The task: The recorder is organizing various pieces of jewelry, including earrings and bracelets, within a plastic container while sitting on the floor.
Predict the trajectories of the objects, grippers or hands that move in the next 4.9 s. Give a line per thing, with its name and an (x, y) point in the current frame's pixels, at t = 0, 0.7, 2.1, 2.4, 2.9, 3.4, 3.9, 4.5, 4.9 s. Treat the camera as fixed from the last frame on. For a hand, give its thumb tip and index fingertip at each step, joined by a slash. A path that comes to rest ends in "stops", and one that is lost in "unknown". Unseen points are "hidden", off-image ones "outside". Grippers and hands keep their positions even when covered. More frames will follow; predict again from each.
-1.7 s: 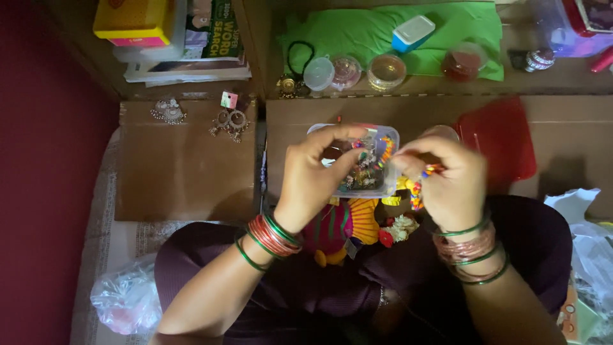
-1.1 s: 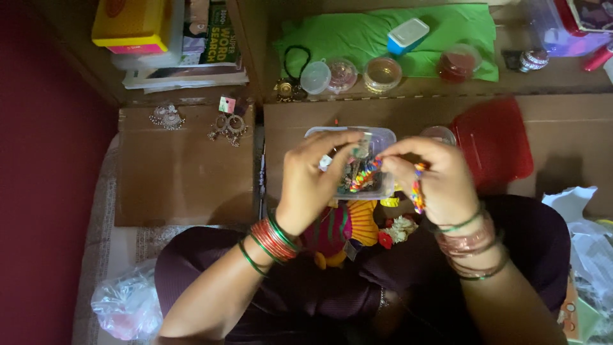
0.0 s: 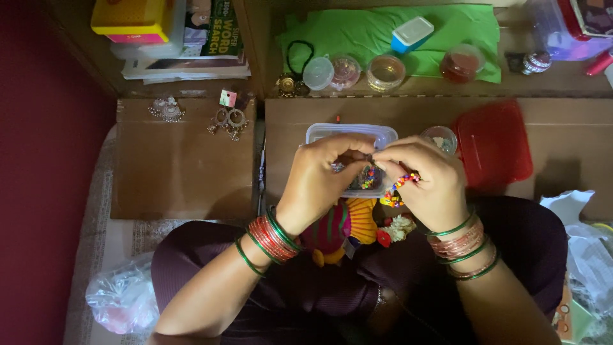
multicolored beaded hoop: (398, 189) (400, 190) (419, 215) (413, 223) (451, 243) (459, 258) (453, 255) (450, 253) (456, 250)
multicolored beaded hoop: (368, 178) (368, 182) (351, 181) (361, 174) (410, 200) (415, 223) (408, 222) (407, 222) (409, 217)
earring card with teal dangling earrings: (369, 158) (370, 161) (341, 143) (342, 145) (387, 204) (391, 235) (390, 235) (386, 233) (386, 229)
left hand: (364, 164)/(369, 143) (364, 162)/(353, 114) (340, 149)/(326, 98) (340, 151)/(320, 102) (367, 217)/(366, 214) (361, 271)/(346, 274) (361, 264)/(342, 263) (354, 266)/(339, 259) (357, 262)/(350, 249)
right hand: (383, 164)/(380, 152) (374, 169)/(384, 159) (382, 193)/(387, 176) (377, 191)/(388, 181) (421, 193)/(427, 178) (420, 210)/(430, 199) (411, 210)/(422, 199) (415, 208)/(420, 197) (420, 203)/(422, 189)

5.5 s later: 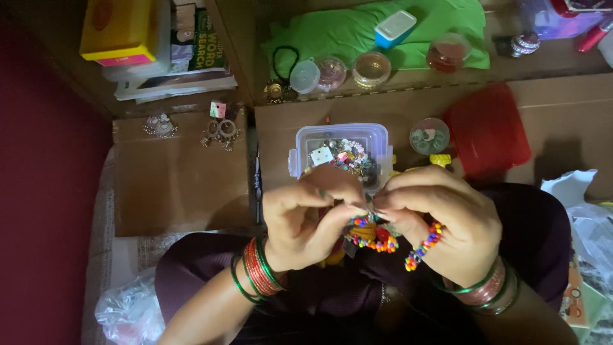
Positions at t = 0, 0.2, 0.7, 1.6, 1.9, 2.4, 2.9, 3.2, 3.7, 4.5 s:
multicolored beaded hoop: (424, 246) (423, 241) (429, 230) (405, 229) (408, 232) (437, 227) (433, 234) (429, 242) (430, 232) (437, 227)
multicolored beaded hoop: (372, 237) (374, 218) (376, 220) (365, 211) (371, 217) (374, 199) (392, 215) (376, 199) (352, 173) (360, 167)
earring card with teal dangling earrings: (369, 205) (366, 193) (373, 183) (359, 193) (360, 197) (367, 192) (375, 220) (374, 237) (385, 236) (381, 221)
left hand: (359, 217)/(327, 202) (356, 201)/(324, 174) (362, 191)/(350, 145) (354, 191)/(332, 161) (357, 199)/(333, 167) (358, 192)/(326, 170) (364, 216)/(329, 204) (363, 230)/(340, 241) (345, 259)/(366, 244) (368, 242)/(370, 229)
right hand: (383, 205)/(389, 194) (388, 196)/(394, 186) (393, 188)/(400, 177) (369, 193)/(374, 187) (371, 198)/(374, 193) (392, 200)/(387, 192) (388, 227)/(391, 209) (383, 235)/(388, 219) (399, 224)/(389, 218) (393, 220)/(397, 216)

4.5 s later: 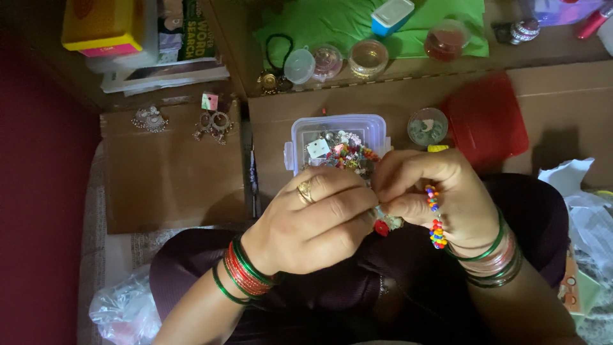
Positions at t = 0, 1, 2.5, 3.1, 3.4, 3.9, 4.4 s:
multicolored beaded hoop: (435, 217) (438, 222) (427, 204) (424, 214) (421, 214) (420, 217) (394, 227)
multicolored beaded hoop: (356, 155) (369, 169) (369, 162) (365, 161) (365, 161) (372, 161) (371, 186)
earring card with teal dangling earrings: (378, 211) hidden (355, 187) (356, 189) (357, 190) (357, 190) (340, 184)
left hand: (365, 232)/(367, 220) (375, 252)/(366, 248) (349, 185)/(336, 170) (354, 191)/(340, 176) (353, 192)/(342, 175) (352, 194)/(341, 177) (335, 188)/(316, 148)
right hand: (390, 210)/(394, 206) (393, 228)/(405, 215) (393, 164)/(397, 159) (389, 173)/(387, 167) (390, 173)/(385, 169) (389, 176)/(386, 174) (376, 206)/(383, 203)

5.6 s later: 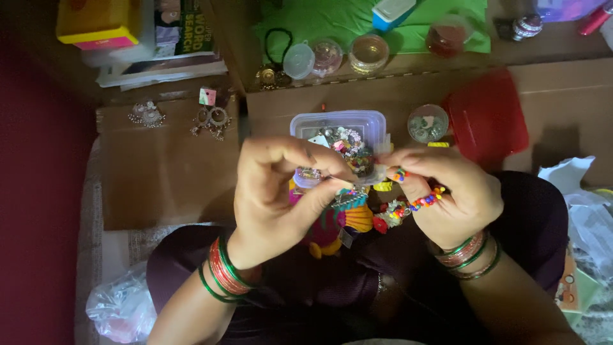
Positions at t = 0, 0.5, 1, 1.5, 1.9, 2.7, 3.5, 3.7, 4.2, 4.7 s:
multicolored beaded hoop: (419, 203) (422, 224) (420, 225) (423, 220) (426, 224) (421, 222) (405, 168) (396, 168) (374, 169) (373, 170)
multicolored beaded hoop: (393, 175) (380, 171) (376, 172) (375, 167) (379, 169) (377, 173) (335, 165) (330, 164) hidden hidden
earring card with teal dangling earrings: (346, 185) (364, 187) (361, 184) (359, 173) (362, 181) (361, 183) (334, 146) (331, 144) (347, 171) (348, 174)
left hand: (339, 185)/(302, 162) (341, 229)/(324, 227) (337, 221)/(316, 232) (335, 220)/(338, 206) (338, 217)/(317, 234) (337, 220)/(313, 237) (331, 146)/(303, 108) (327, 143)/(308, 111) (356, 171)/(358, 154) (356, 167)/(359, 155)
right hand: (404, 168)/(411, 158) (403, 171)/(400, 166) (407, 170)/(398, 165) (397, 172)/(392, 162) (410, 171)/(397, 165) (402, 172)/(393, 165) (396, 153)/(389, 130) (400, 152)/(386, 137) (380, 164)/(381, 147) (382, 163)/(386, 150)

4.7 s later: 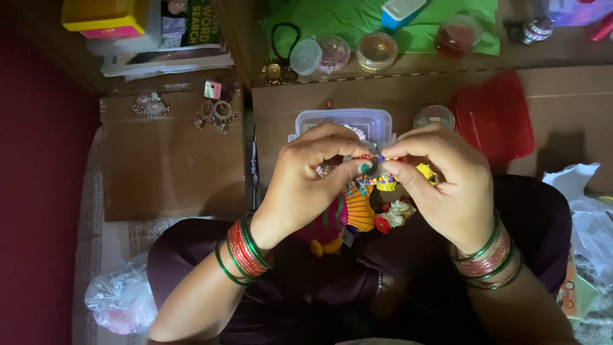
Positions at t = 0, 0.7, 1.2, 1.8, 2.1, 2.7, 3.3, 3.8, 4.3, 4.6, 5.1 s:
multicolored beaded hoop: (379, 169) (378, 161) (384, 156) (401, 145) (407, 143) (403, 122) (408, 143) (406, 156) (409, 161) (408, 169) (421, 178)
multicolored beaded hoop: hidden hidden (346, 157) (345, 164) (344, 165) (372, 159) (380, 182) (371, 182) (378, 191) (378, 195) (386, 192)
earring card with teal dangling earrings: (354, 172) (365, 157) (353, 140) (353, 141) (352, 142) (355, 153) (357, 171) (356, 168) (361, 178) (362, 186) (369, 200)
left hand: (362, 166)/(366, 153) (364, 173)/(368, 156) (338, 144)/(356, 125) (342, 146)/(345, 117) (341, 146)/(340, 115) (346, 158)/(349, 146) (352, 175)/(325, 142) (354, 173)/(327, 136) (358, 183)/(327, 146) (360, 186)/(323, 147) (351, 193)/(355, 185)
right hand: (389, 162)/(394, 150) (385, 170)/(399, 161) (404, 149)/(412, 133) (415, 134)/(414, 119) (419, 132)/(423, 117) (400, 162)/(398, 141) (392, 176)/(398, 163) (385, 184)/(387, 171) (392, 180)/(398, 166) (397, 181)/(395, 173) (398, 201)/(404, 190)

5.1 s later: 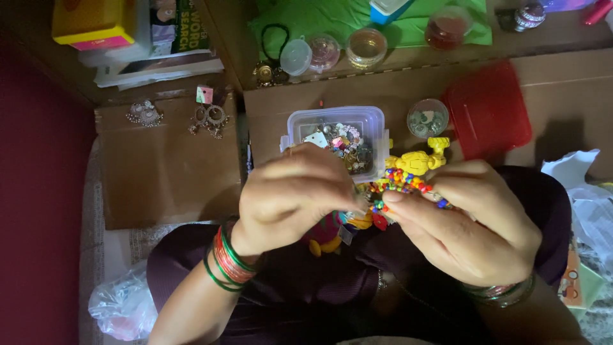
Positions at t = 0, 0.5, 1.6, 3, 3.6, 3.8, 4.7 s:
multicolored beaded hoop: (410, 182) (410, 167) (405, 133) hidden hidden hidden hidden
multicolored beaded hoop: (374, 197) (377, 192) (379, 169) (360, 170) stops
earring card with teal dangling earrings: (357, 207) (361, 192) (350, 178) (332, 167) (342, 176) (343, 177) (341, 170)
left hand: (339, 200)/(342, 193) (361, 227)/(358, 197) (339, 168)/(344, 157) (320, 151)/(324, 144) (336, 163)/(337, 153) (336, 165)/(339, 153) (346, 160)/(343, 150)
right hand: (389, 205)/(391, 196) (397, 179)/(399, 171) (403, 156)/(409, 138) (373, 160)/(378, 147) (376, 160)/(382, 150) (374, 164)/(379, 152) (371, 168)/(369, 157)

